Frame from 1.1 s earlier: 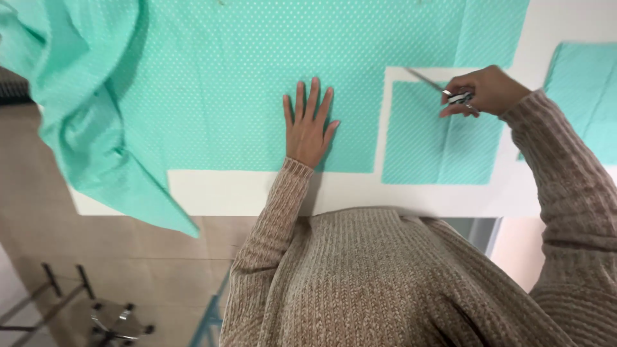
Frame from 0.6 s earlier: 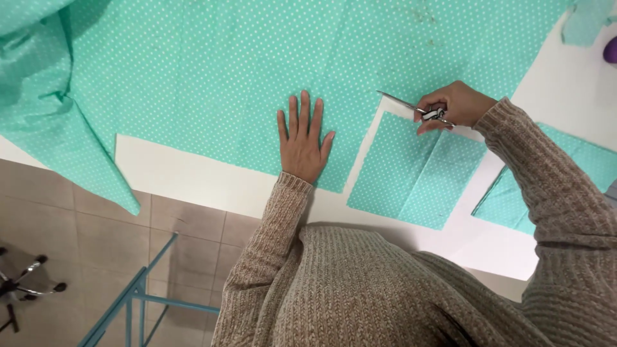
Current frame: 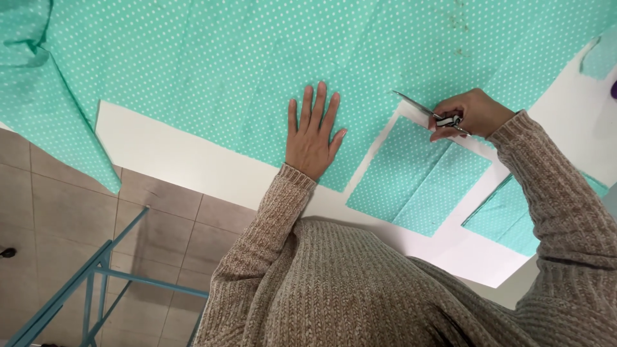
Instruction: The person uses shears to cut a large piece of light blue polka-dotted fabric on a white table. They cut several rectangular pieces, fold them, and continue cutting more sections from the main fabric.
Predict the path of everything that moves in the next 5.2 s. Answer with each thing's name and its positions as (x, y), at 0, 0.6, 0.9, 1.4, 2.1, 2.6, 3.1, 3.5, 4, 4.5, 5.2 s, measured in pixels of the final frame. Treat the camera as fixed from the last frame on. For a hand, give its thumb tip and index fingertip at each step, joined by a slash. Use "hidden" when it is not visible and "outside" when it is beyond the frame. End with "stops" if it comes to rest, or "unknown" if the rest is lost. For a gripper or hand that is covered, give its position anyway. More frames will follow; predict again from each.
metal fabric shears: (435, 115) (437, 114) (437, 113) (429, 107) (422, 106) (414, 103) (405, 99) (400, 96) (391, 93) (378, 90) (375, 83)
right hand: (435, 142)/(433, 129) (436, 141)/(438, 129) (437, 140)/(440, 129) (427, 135)/(429, 125) (419, 132)/(421, 122) (411, 130)/(414, 119) (401, 126)/(406, 115) (398, 121)/(403, 112) (388, 118)/(393, 109) (374, 118)/(378, 108) (371, 111)/(376, 102)

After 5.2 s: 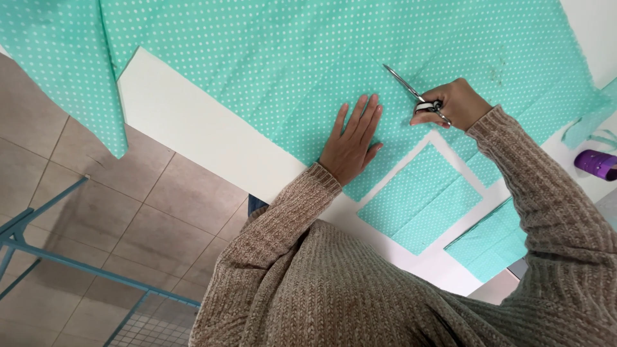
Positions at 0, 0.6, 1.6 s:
metal fabric shears: (422, 99) (416, 93) (408, 82)
right hand: (412, 124)/(419, 117) (405, 118)/(411, 111) (397, 109)/(407, 103)

